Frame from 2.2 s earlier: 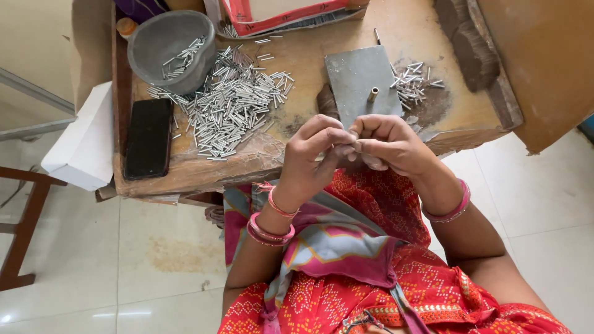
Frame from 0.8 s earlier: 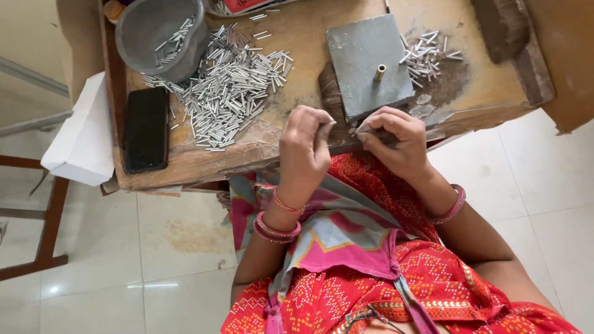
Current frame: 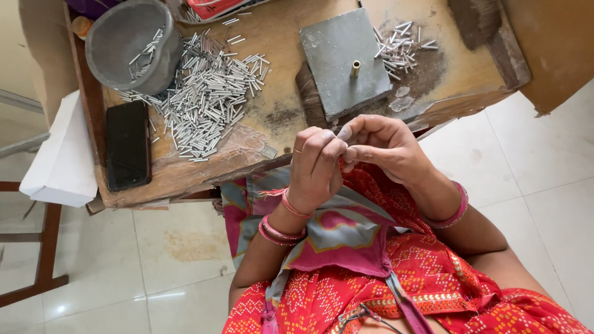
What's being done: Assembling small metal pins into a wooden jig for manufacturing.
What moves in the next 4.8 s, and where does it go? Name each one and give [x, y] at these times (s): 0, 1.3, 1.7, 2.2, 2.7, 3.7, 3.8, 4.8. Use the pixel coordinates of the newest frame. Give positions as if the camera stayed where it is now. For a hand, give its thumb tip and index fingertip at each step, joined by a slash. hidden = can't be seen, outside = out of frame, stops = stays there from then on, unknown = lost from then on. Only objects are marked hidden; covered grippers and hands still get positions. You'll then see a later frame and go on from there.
small silver metal tube: hidden [347, 143] [349, 142] [351, 144] [321, 136] [337, 144] [337, 143] [338, 126]
tuft of brown bristles: [344, 145] [356, 141] [359, 142] [358, 144] [333, 132] [343, 143] [343, 143] hidden
left hand: [338, 149]/[341, 141] [346, 148]/[335, 146] [345, 147]/[336, 143] [346, 145]/[340, 144] [323, 139]/[314, 140] [335, 145]/[328, 145] [335, 145]/[329, 147] [339, 128]/[334, 129]
right hand: [358, 148]/[347, 138] [362, 143]/[362, 137] [360, 148]/[357, 124] [366, 142]/[366, 136] [349, 139]/[356, 132] [345, 143]/[351, 137] [345, 143]/[352, 137] [341, 128]/[345, 124]

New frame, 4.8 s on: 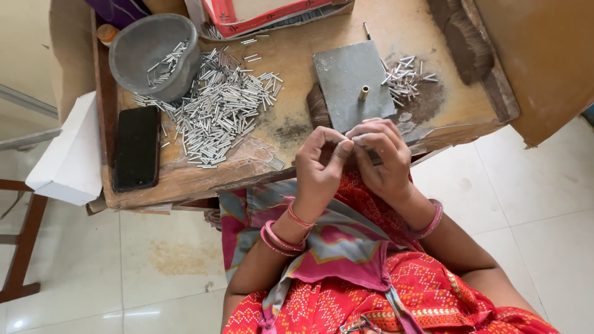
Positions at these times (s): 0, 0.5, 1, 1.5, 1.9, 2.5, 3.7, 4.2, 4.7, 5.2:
tuft of brown bristles: hidden hidden hidden [323, 137] [329, 137] [350, 152] [346, 150] [354, 147] [350, 160] [359, 153]
left hand: [351, 141]/[345, 142] [341, 125]/[312, 88] [270, 101]/[300, 78] [322, 146]/[321, 131] [321, 143]/[318, 138] [342, 151]/[338, 148] [255, 135]/[257, 129] [346, 150]/[347, 143] [345, 161]/[347, 152] [350, 160]/[344, 158]
right hand: [353, 141]/[358, 137] [395, 96]/[400, 94] [331, 143]/[328, 134] [332, 141]/[333, 134] [335, 138]/[337, 130] [350, 170]/[345, 152] [351, 150]/[356, 145] [366, 141]/[360, 142] [360, 164]/[353, 152] [371, 157]/[372, 154]

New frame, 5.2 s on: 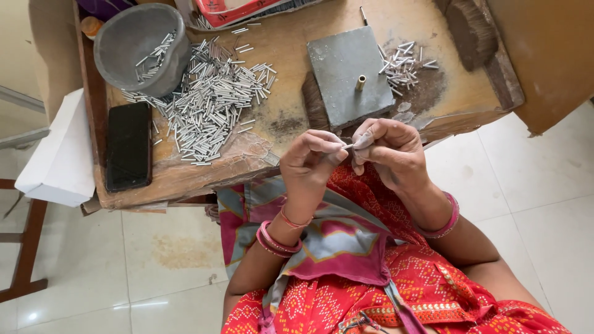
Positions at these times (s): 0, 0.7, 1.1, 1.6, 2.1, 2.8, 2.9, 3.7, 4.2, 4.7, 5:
small silver metal tube: [346, 147] [347, 148] [351, 148] [352, 147] [332, 139] [342, 146] [343, 147] [347, 155] [348, 153] [345, 138] [382, 77]
tuft of brown bristles: [354, 146] [353, 147] [355, 147] [358, 146] [342, 135] [350, 145] [349, 147] hidden hidden hidden hidden
left hand: [344, 154]/[338, 151] [346, 153]/[336, 152] [347, 151]/[339, 148] [351, 152]/[342, 150] [331, 143]/[320, 144] [335, 144]/[335, 150] [334, 144]/[336, 151] [343, 151]/[338, 158] [347, 153]/[339, 156] [343, 142]/[336, 143] [333, 143]/[313, 114]
right hand: [365, 150]/[366, 146] [361, 150]/[360, 144] [367, 150]/[364, 139] [366, 146]/[369, 142] [359, 146]/[368, 136] [353, 147]/[358, 138] [353, 149]/[362, 142] [352, 159]/[355, 152] [352, 155]/[357, 150] [348, 139]/[352, 134] [387, 80]/[390, 79]

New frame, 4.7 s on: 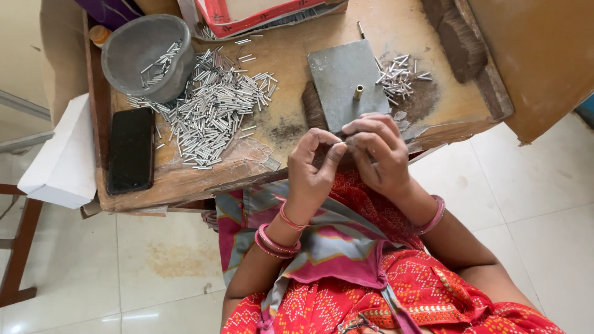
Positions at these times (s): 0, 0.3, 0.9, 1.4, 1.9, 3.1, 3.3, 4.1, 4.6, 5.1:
small silver metal tube: [346, 142] [381, 86] hidden hidden hidden hidden hidden hidden hidden hidden
tuft of brown bristles: hidden hidden hidden hidden hidden [333, 154] [333, 156] [345, 157] [341, 156] [316, 145]
left hand: [344, 146]/[337, 147] [334, 147]/[316, 119] [316, 148]/[306, 115] [288, 129]/[307, 98] [300, 124]/[301, 102] [317, 131]/[318, 116] [313, 135]/[299, 94] [338, 154]/[339, 150] [330, 155]/[332, 151] [305, 144]/[302, 144]
right hand: [349, 143]/[353, 138] [386, 89]/[389, 88] [330, 159]/[329, 142] [322, 137]/[318, 128] [325, 133]/[321, 123] [340, 164]/[339, 153] [341, 162]/[339, 155] [351, 169]/[348, 163] [350, 157]/[350, 150] [326, 155]/[323, 135]

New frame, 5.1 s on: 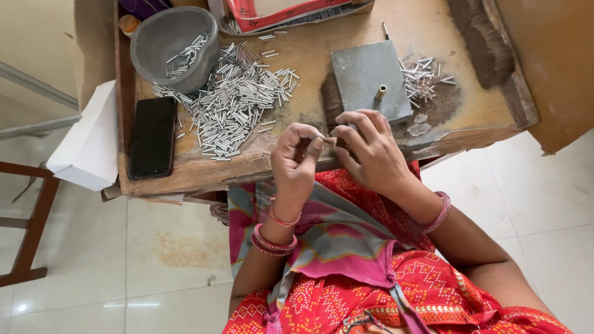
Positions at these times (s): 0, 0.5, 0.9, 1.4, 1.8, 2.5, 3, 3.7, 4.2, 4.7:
small silver metal tube: hidden hidden hidden [358, 141] [361, 144] [367, 150] [366, 152] [369, 150] [370, 149] [374, 153]
tuft of brown bristles: [329, 140] [342, 150] [345, 149] [363, 141] [358, 149] [375, 150] [372, 151] [374, 150] [376, 149] hidden
left hand: [319, 139]/[316, 139] [298, 130]/[297, 129] [264, 127]/[270, 123] [354, 143]/[356, 136] [355, 152]/[359, 145] [362, 156]/[355, 152] [362, 155]/[353, 153] [364, 151]/[358, 149] [364, 150]/[356, 148] [369, 153]/[363, 153]
right hand: [339, 150]/[337, 131] [351, 151]/[350, 143] [352, 150]/[352, 144] [373, 141]/[366, 142] [371, 147]/[366, 143] [384, 151]/[384, 147] [378, 152]/[378, 148] [379, 151]/[378, 138] [379, 150]/[386, 144] [378, 155]/[386, 150]

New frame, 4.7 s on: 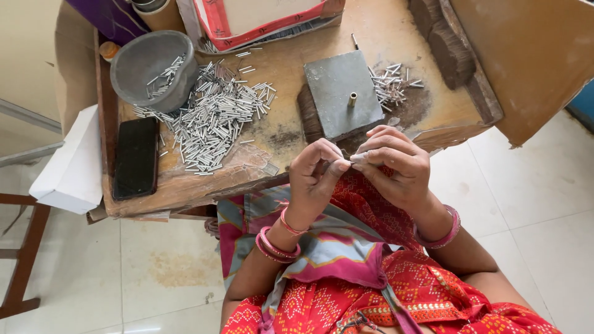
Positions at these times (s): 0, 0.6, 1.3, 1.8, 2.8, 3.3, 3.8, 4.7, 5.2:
brass tube: [352, 99] [352, 99] [352, 99] [352, 99] [352, 99] [352, 99] [352, 99] [348, 123] [344, 128]
small silver metal tube: [351, 162] [335, 150] hidden hidden hidden hidden hidden hidden hidden
tuft of brown bristles: hidden hidden hidden [312, 147] [327, 167] [339, 171] [346, 163] [370, 134] [350, 122]
left hand: [347, 163]/[341, 163] [331, 149]/[325, 155] [306, 156]/[304, 124] [301, 151]/[305, 138] [313, 151]/[313, 143] [334, 179]/[341, 162] [341, 162]/[339, 160] [355, 127]/[347, 120] [353, 130]/[345, 122]
right hand: [354, 164]/[361, 158] [343, 154]/[341, 144] [338, 142]/[338, 138] [320, 150]/[318, 142] [334, 178]/[332, 164] [347, 171]/[349, 166] [349, 172]/[353, 155] [375, 129]/[373, 129] [357, 120]/[353, 113]

